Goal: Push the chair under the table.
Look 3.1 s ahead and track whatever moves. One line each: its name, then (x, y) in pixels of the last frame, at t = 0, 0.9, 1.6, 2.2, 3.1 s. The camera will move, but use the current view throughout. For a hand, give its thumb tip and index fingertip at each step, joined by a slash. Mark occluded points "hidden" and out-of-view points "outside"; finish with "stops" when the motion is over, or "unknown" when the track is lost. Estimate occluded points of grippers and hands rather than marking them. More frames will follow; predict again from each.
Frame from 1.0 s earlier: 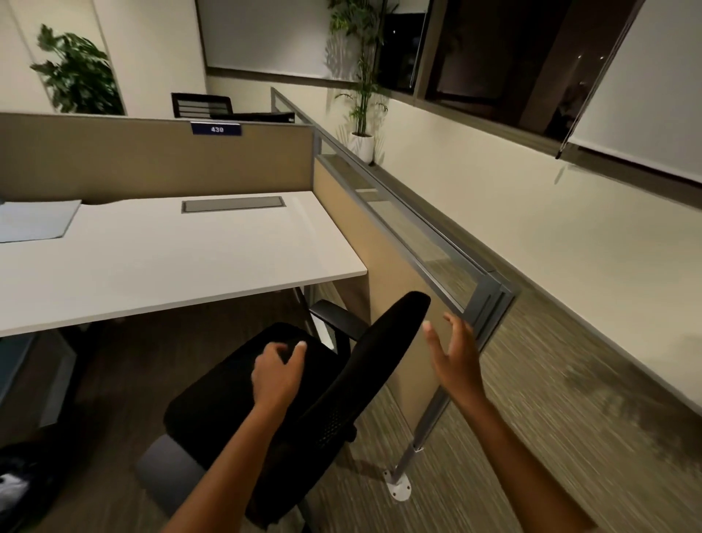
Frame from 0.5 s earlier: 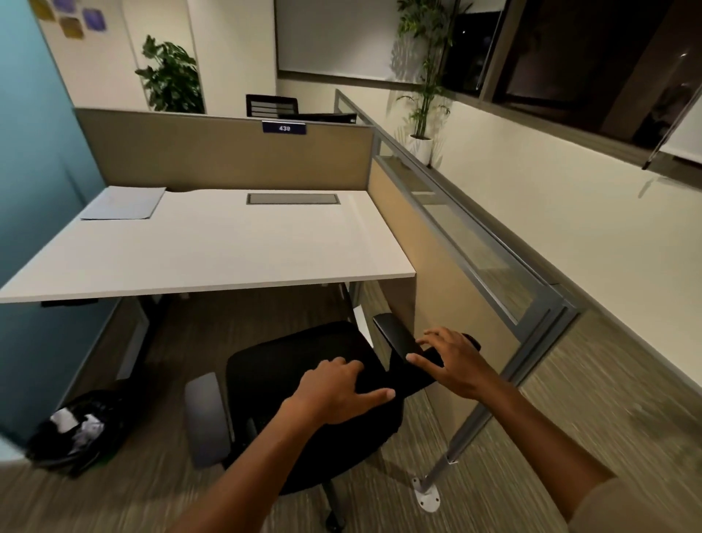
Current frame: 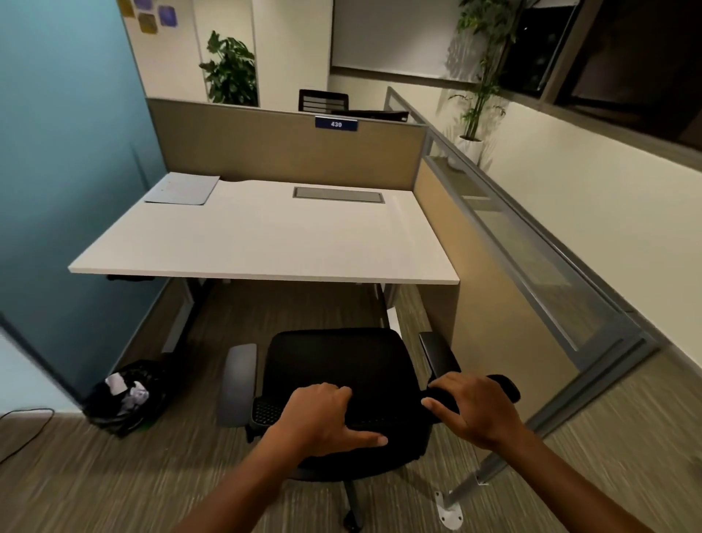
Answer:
black office chair: (346, 404) (285, 372) (241, 335) (270, 290) (264, 261)
left hand: (384, 441)/(343, 412) (274, 368)/(249, 354) (239, 309)/(205, 304) (258, 266)/(233, 264) (253, 234)/(238, 235)
right hand: (425, 397)/(430, 389) (310, 357)/(341, 353) (270, 301)/(304, 307) (286, 258)/(316, 266) (278, 228)/(305, 239)

